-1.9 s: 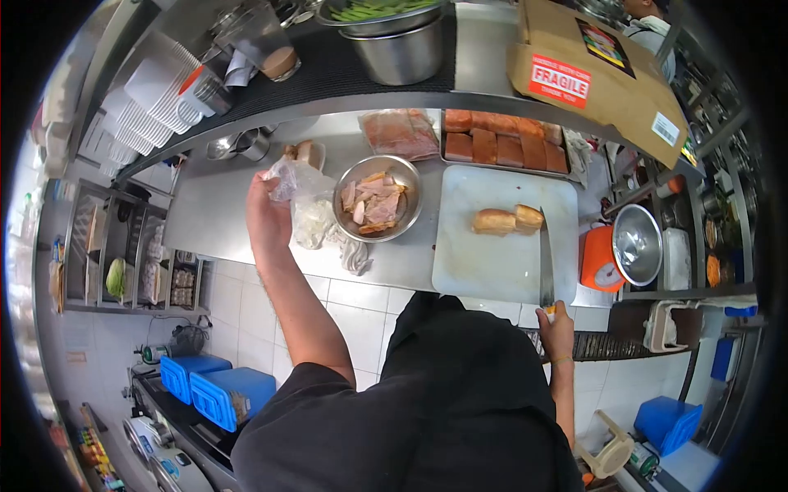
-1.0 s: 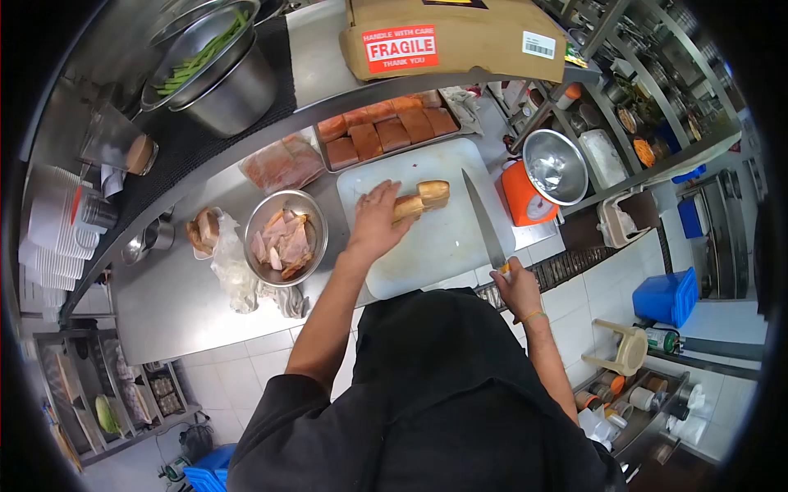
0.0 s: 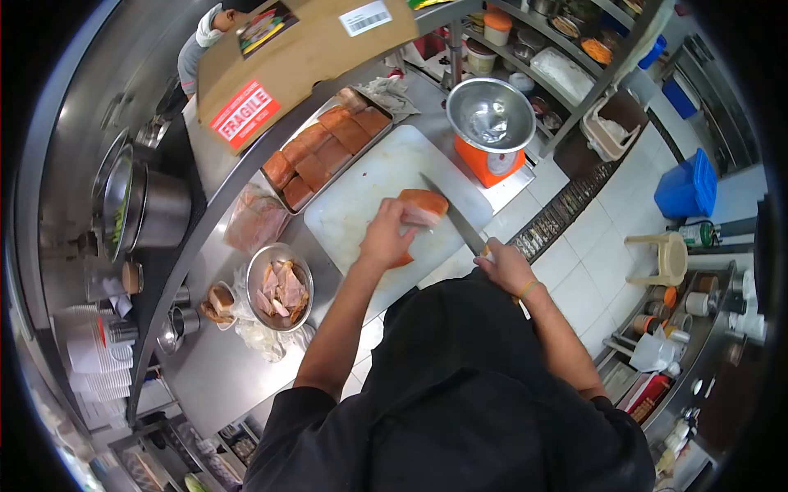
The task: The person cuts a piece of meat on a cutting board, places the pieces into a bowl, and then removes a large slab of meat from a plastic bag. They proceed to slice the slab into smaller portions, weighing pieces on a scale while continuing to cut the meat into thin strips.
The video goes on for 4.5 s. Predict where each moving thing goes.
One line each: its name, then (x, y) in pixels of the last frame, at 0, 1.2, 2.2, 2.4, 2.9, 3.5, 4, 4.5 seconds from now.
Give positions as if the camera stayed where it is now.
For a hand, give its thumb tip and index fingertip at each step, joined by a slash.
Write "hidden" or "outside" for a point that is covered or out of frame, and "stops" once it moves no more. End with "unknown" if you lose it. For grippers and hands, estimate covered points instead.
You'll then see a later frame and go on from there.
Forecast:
large knife with yellow handle: (458, 219) (432, 191) (443, 189) (442, 188) (441, 195) (433, 197) (446, 207) (439, 199)
rounded chunk of orange-skinned meat: (422, 207) (486, 103) (504, 119) (501, 118) (419, 155) (416, 200) stops
left hand: (414, 232)/(407, 209) (494, 128)/(466, 95) (503, 138)/(494, 90) (501, 136)/(491, 92) (428, 176)/(404, 139) (414, 197)/(410, 188) stops
right hand: (478, 259)/(492, 251) (453, 226)/(459, 213) (456, 226)/(459, 215) (458, 226)/(461, 214) (454, 222)/(461, 211) (466, 236)/(473, 226) (487, 248)/(486, 242) (476, 234)/(474, 229)

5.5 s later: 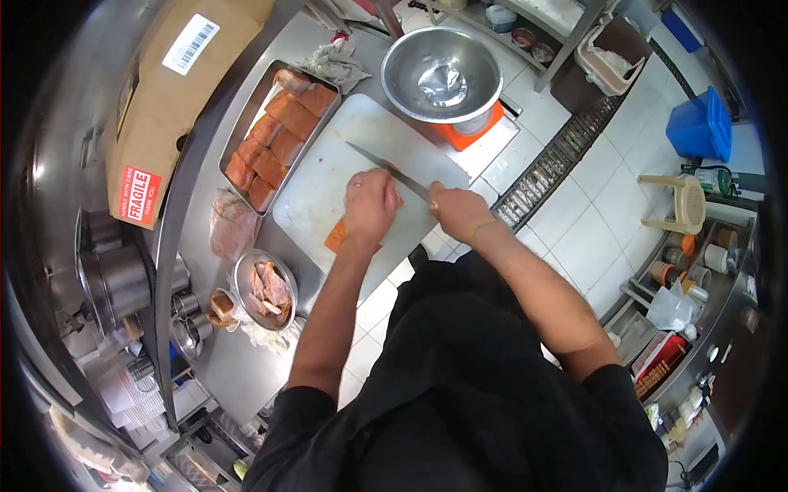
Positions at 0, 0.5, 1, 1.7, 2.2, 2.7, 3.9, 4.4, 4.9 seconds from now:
large knife with yellow handle: (396, 173) (405, 185) (422, 199) (405, 183) (396, 179) (396, 180) (392, 174) (286, 292) (384, 169)
rounded chunk of orange-skinned meat: (384, 191) (393, 201) (397, 201) (397, 200) (400, 200) (399, 198) (377, 222) stops
bunch of thin meat trimmings: hidden (409, 174) (409, 174) (409, 174) (409, 174) (409, 174) (393, 178) (234, 311) hidden
left hand: (391, 186)/(389, 180) (386, 197)/(368, 185) (386, 187)/(377, 179) (388, 187)/(380, 180) (387, 182)/(381, 177) (385, 183)/(380, 178) (406, 172)/(394, 152) (231, 288)/(211, 281) (330, 253)/(318, 222)
right hand: (439, 209)/(441, 199) (454, 221)/(459, 210) (482, 235)/(476, 224) (460, 218)/(458, 212) (447, 208)/(444, 203) (446, 209)/(445, 206) (437, 234)/(448, 226) (313, 309)/(313, 288) (421, 213)/(430, 196)

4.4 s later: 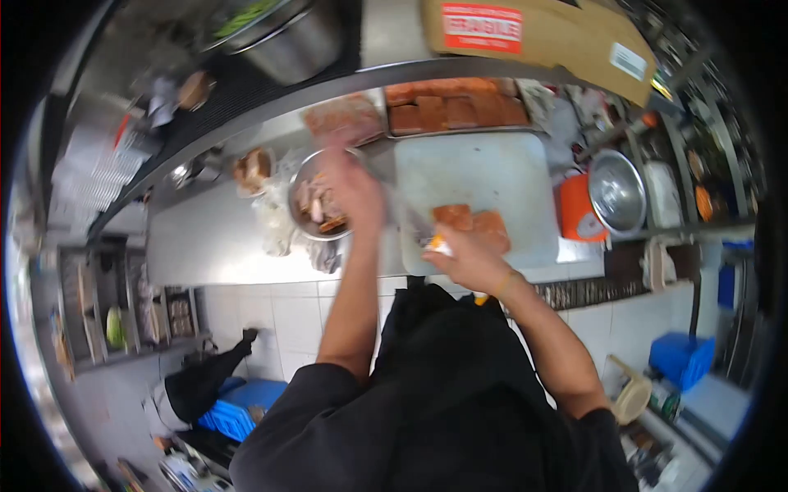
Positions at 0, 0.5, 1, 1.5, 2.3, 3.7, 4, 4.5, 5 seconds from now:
large knife with yellow handle: (409, 218) (529, 205) (534, 211) (534, 214) (540, 214) (536, 214) (529, 217) (529, 222) (533, 232)
rounded chunk of orange-skinned meat: (490, 230) (490, 230) (497, 235) (483, 79) hidden (484, 63) stops
squarish chunk of orange-skinned meat: (452, 219) (452, 219) (452, 219) (452, 219) (452, 219) (452, 219) (452, 219) (460, 227) (574, 200)
left hand: (350, 163)/(337, 139) (458, 223)/(476, 195) (503, 253)/(502, 210) (504, 66)/(490, 73) (509, 52)/(486, 56) (450, 107)/(451, 97) (443, 229)/(477, 203) (451, 234)/(479, 212) (586, 240)/(583, 186)
right hand: (425, 253)/(435, 236) (527, 255)/(540, 250) (528, 264)/(542, 260) (531, 264)/(543, 262) (533, 260)/(543, 262) (534, 263)/(544, 262) (532, 267)/(541, 260) stops

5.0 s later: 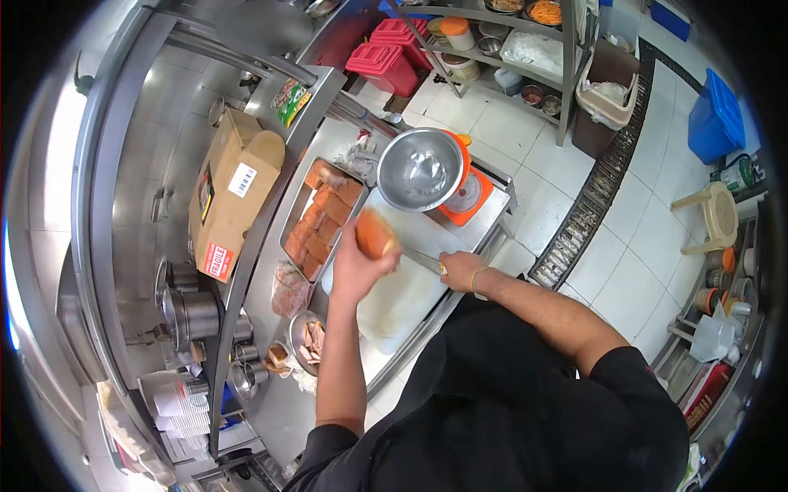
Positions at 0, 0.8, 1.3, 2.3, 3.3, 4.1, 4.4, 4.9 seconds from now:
large knife with yellow handle: (419, 258) (418, 252) (420, 253) (407, 276) (385, 294) (385, 285) (380, 279) (392, 259)
squarish chunk of orange-skinned meat: (374, 234) (421, 160) (423, 161) (386, 293) (389, 293) (387, 291) (387, 291) (380, 290)
left hand: (398, 252)/(364, 222) (442, 178)/(401, 141) (442, 181)/(400, 135) (375, 289)/(359, 289) (374, 286)/(368, 279) (375, 286)/(370, 281) (376, 286)/(371, 282) (392, 298)/(354, 280)
right hand: (445, 278)/(446, 266) (451, 276)/(449, 268) (450, 277)/(448, 267) (445, 305)/(447, 292) (419, 320)/(420, 315) (419, 308)/(419, 304) (413, 301)/(415, 292) (425, 289)/(430, 277)

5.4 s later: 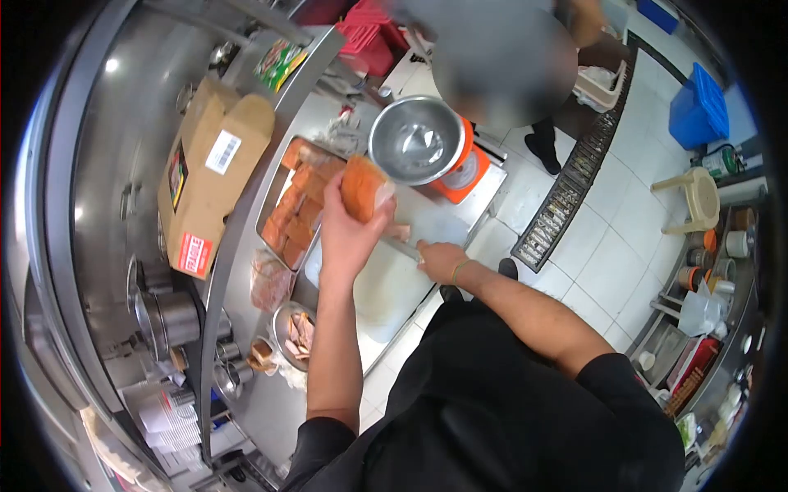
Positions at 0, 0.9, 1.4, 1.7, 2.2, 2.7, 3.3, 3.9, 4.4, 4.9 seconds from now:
large knife with yellow handle: (399, 245) (397, 241) (400, 245) (402, 248) (386, 245) (382, 254) (370, 250) (370, 250) (368, 246) (397, 239)
squarish chunk of orange-skinned meat: (366, 188) (429, 141) (432, 137) (401, 144) (365, 260) (367, 259) (367, 260) (368, 259) (367, 259) (290, 219)
left hand: (390, 208)/(343, 176) (439, 162)/(412, 112) (440, 158)/(410, 107) (422, 167)/(378, 119) (377, 272)/(353, 246) (379, 268)/(356, 245) (380, 269)/(355, 244) (379, 269)/(356, 243) (379, 270)/(357, 244) (309, 223)/(280, 211)
right hand: (421, 267)/(425, 253) (426, 269)/(426, 254) (424, 269)/(425, 255) (423, 269)/(426, 255) (426, 270)/(428, 258) (428, 277)/(426, 270) (412, 271)/(410, 266) (410, 272)/(410, 268) (406, 268)/(407, 262) (437, 267)/(439, 254)

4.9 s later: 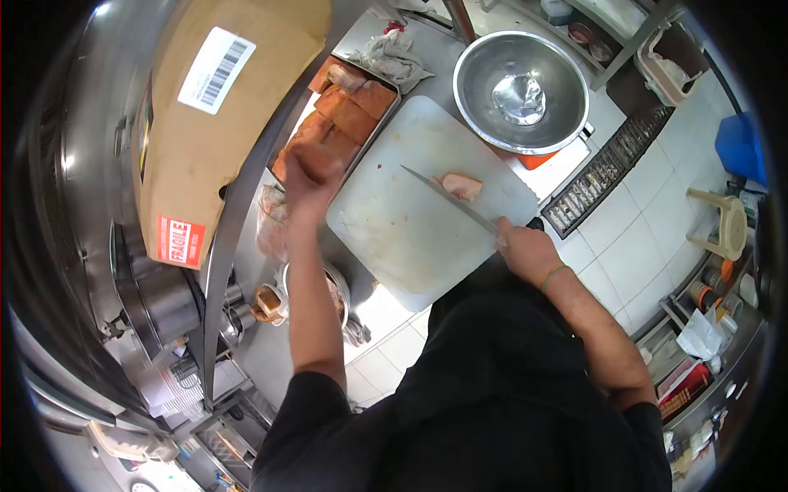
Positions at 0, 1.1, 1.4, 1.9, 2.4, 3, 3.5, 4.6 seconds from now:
large knife with yellow handle: (456, 200) (463, 196) (463, 196) (463, 195) (464, 195) (464, 195) (456, 200) (519, 219)
squarish chunk of orange-skinned meat: (316, 160) (299, 96) (303, 95) (303, 97) (303, 96) (301, 104) stops
left hand: (342, 167)/(302, 149) (310, 106)/(292, 83) (311, 101)/(289, 78) (308, 101)/(301, 93) (313, 106)/(302, 90) (295, 105)/(296, 97) (302, 105)/(291, 95) (306, 115)/(276, 111)

